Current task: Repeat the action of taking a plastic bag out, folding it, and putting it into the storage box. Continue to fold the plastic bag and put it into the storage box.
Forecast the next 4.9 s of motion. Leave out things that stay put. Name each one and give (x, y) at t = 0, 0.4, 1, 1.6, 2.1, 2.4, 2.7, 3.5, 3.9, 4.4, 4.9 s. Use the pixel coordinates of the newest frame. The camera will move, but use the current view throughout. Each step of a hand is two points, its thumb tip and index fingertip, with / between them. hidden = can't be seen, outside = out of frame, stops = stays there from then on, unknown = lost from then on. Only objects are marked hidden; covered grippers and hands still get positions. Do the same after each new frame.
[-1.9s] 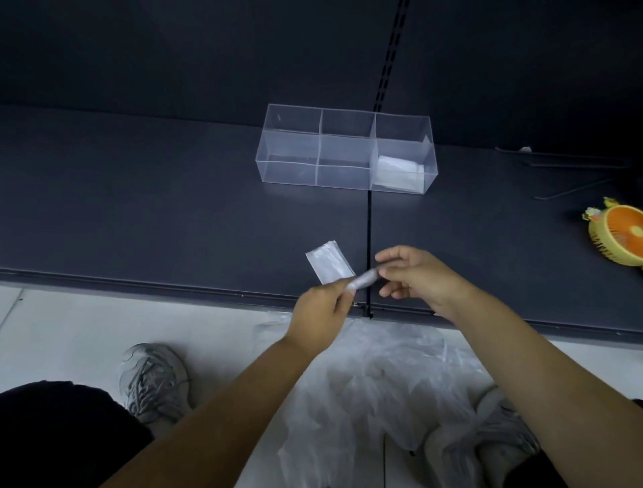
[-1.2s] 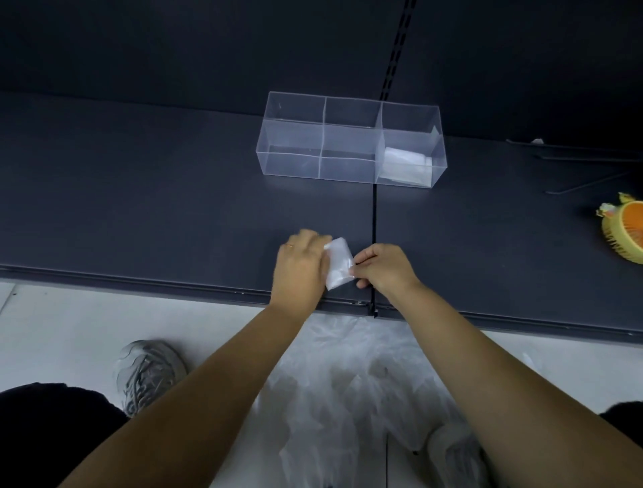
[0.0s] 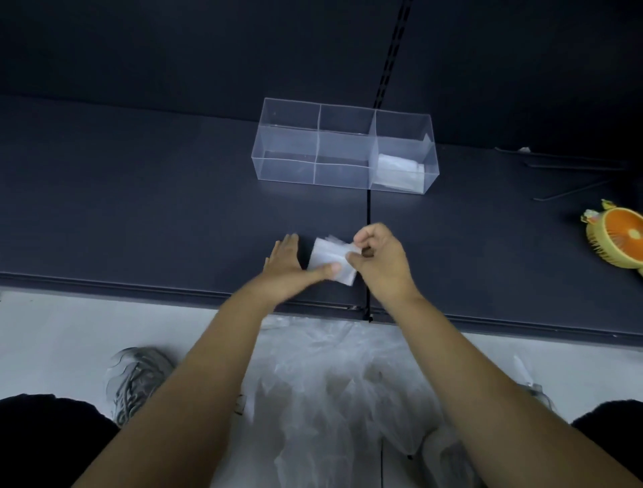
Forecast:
translucent white plastic bag: (334, 260) (366, 226) (399, 163) (399, 170) stops
translucent white plastic bag: hidden hidden hidden hidden (415, 396) (469, 381) (439, 372) (405, 395) (370, 464) (381, 386) (428, 446)
left hand: (342, 264)/(294, 231) (359, 222)/(357, 215) (336, 264)/(313, 230) (335, 267)/(314, 232) (354, 315)/(326, 276) (424, 339)/(410, 336) (409, 324)/(386, 331) (384, 320)/(354, 255) (404, 338)/(411, 327) (336, 277)/(339, 296) (463, 341)/(449, 311)
right hand: (351, 256)/(355, 244) (380, 226)/(386, 228) (413, 163)/(425, 159) (394, 354)/(398, 355) (412, 356)/(417, 361) (453, 309)/(450, 318) (432, 310)/(438, 315) (496, 318)/(483, 355) (474, 314)/(433, 334) (474, 290)/(453, 306) (444, 299)/(425, 330)

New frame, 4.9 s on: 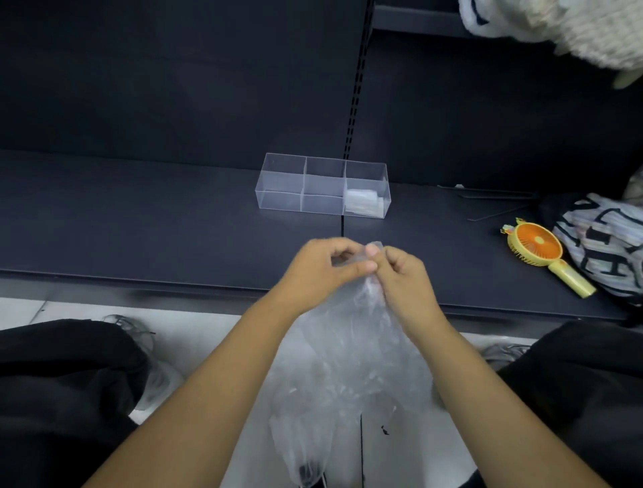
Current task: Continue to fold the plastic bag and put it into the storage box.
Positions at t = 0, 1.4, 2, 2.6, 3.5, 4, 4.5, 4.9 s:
translucent white plastic bag: (364, 337) (310, 261) (302, 262) (305, 264) (310, 264) (312, 266) stops
left hand: (376, 265)/(372, 256) (270, 231)/(269, 236) (278, 276)/(275, 289) (261, 288)/(260, 289) (271, 299)/(270, 307) (270, 293)/(271, 305) (255, 273)/(260, 269) (298, 268)/(286, 243)
right hand: (365, 244)/(362, 272) (403, 229)/(404, 225) (317, 296)/(324, 306) (401, 281)/(407, 281) (406, 284)/(409, 296) (403, 286)/(406, 287) (383, 276)/(391, 257) (331, 275)/(344, 253)

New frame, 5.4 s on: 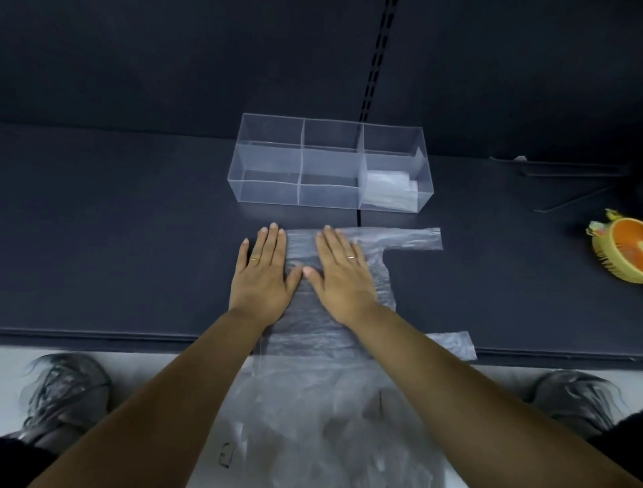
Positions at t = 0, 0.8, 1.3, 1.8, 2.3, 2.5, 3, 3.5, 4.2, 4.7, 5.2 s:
translucent white plastic bag: (316, 292) (324, 298) (330, 297) (331, 278) (329, 274) (329, 274) (325, 274) (330, 276) (335, 285) (345, 285) (338, 282)
left hand: (298, 264)/(278, 228) (323, 389)/(314, 336) (293, 339)/(300, 334) (263, 259)/(259, 263) (258, 255)/(253, 259) (282, 269)/(283, 248) (301, 291)/(284, 248) (317, 299)/(295, 250) (326, 335)/(339, 307) (284, 290)/(288, 291) (263, 279)/(263, 258)
right hand: (308, 264)/(323, 229) (396, 367)/(392, 352) (445, 350)/(444, 346) (442, 263)/(446, 271) (436, 242)/(439, 259) (435, 243)/(437, 262) (303, 276)/(317, 243) (393, 313)/(395, 296) (366, 341)/(376, 275) (385, 287)/(383, 289) (382, 270)/(386, 272)

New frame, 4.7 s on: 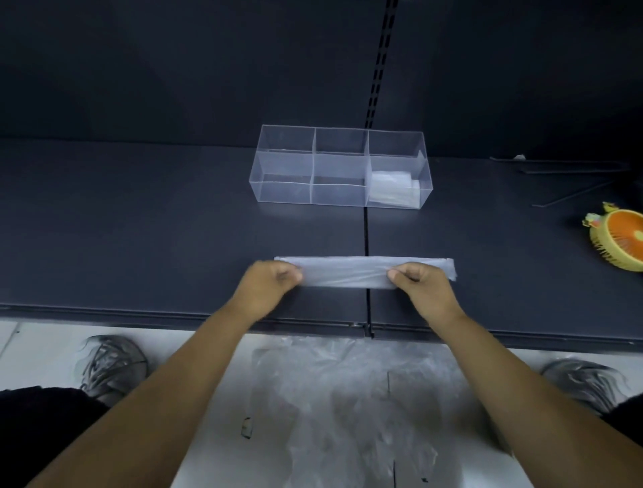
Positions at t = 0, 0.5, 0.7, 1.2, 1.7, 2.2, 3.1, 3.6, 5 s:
translucent white plastic bag: (352, 272) (346, 270) (351, 270) (358, 270) (358, 269) (370, 280) (382, 284) (382, 286) (373, 297)
left hand: (298, 276)/(301, 277) (280, 266)/(279, 248) (334, 286)/(317, 253) (335, 294)/(316, 258) (337, 291)/(317, 258) (423, 343)/(408, 280) (370, 280)/(341, 247) (374, 287)/(346, 247) (380, 290)/(375, 260)
right hand: (388, 274)/(386, 276) (387, 260)/(390, 263) (388, 260)/(389, 264) (388, 290)/(404, 254) (444, 266)/(445, 265) (451, 313)/(452, 301) (456, 305)/(465, 308) (463, 322)/(461, 314) (402, 315)/(405, 308)

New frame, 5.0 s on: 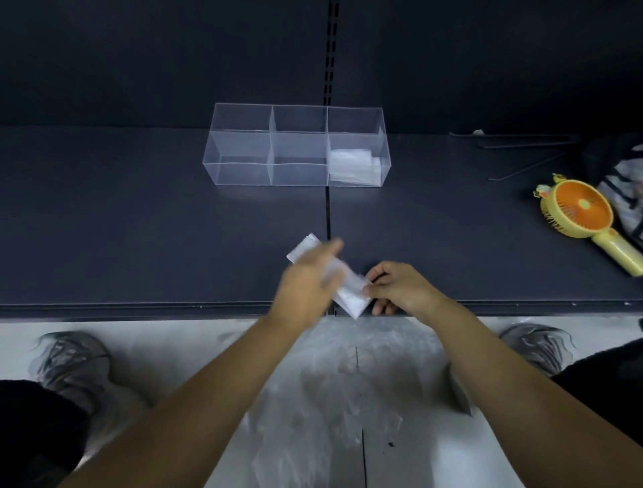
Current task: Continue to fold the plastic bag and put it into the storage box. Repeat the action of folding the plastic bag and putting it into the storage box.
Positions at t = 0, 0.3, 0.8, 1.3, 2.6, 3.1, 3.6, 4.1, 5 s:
translucent white plastic bag: (332, 275) (330, 268) (327, 260) (326, 261) (353, 188) (350, 155) stops
translucent white plastic bag: hidden hidden hidden hidden hidden hidden hidden (324, 405) (322, 338)
left hand: (339, 267)/(334, 238) (350, 297)/(352, 274) (323, 251)/(327, 267) (323, 265)/(317, 241) (303, 262)/(276, 224) (302, 259)/(277, 227) (302, 261)/(277, 226) (288, 309)/(268, 272) (253, 291)/(259, 317)
right hand: (363, 291)/(366, 284) (361, 272)/(359, 271) (339, 269)/(343, 265) (336, 262)/(339, 264) (360, 187)/(369, 171) (356, 161)/(362, 138) (340, 204)/(347, 232) (348, 417)/(358, 404) (430, 259)/(443, 258)

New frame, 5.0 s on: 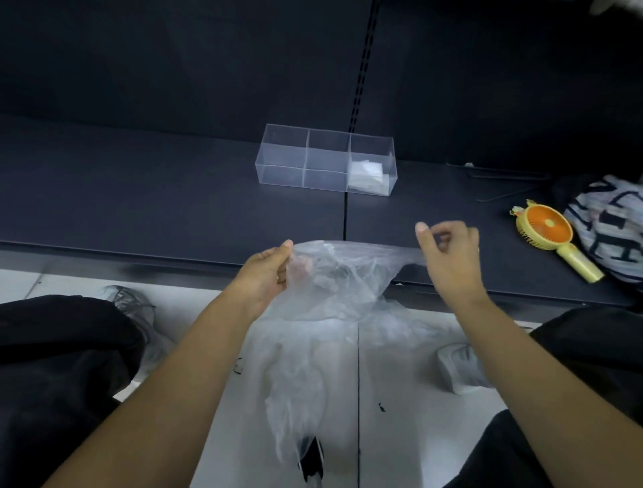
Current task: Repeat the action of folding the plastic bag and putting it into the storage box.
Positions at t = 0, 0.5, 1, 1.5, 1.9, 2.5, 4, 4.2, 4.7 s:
translucent white plastic bag: (340, 279) (339, 270) (362, 325) (302, 275) (296, 281) (309, 237) (305, 255) (315, 238) (323, 241)
left hand: (294, 242)/(297, 259) (289, 240)/(292, 243) (365, 245)/(357, 231) (268, 229)/(270, 241) (255, 238)/(259, 247) (274, 201)/(274, 207) (274, 257)/(267, 268) (275, 236)/(264, 248) (278, 259)/(274, 274)
right hand: (419, 225)/(429, 231) (395, 249)/(391, 255) (368, 231)/(365, 245) (429, 246)/(421, 250) (344, 269)/(345, 266) (408, 206)/(411, 203) (384, 270)/(395, 280) (392, 260)/(400, 275) (404, 275)/(407, 268)

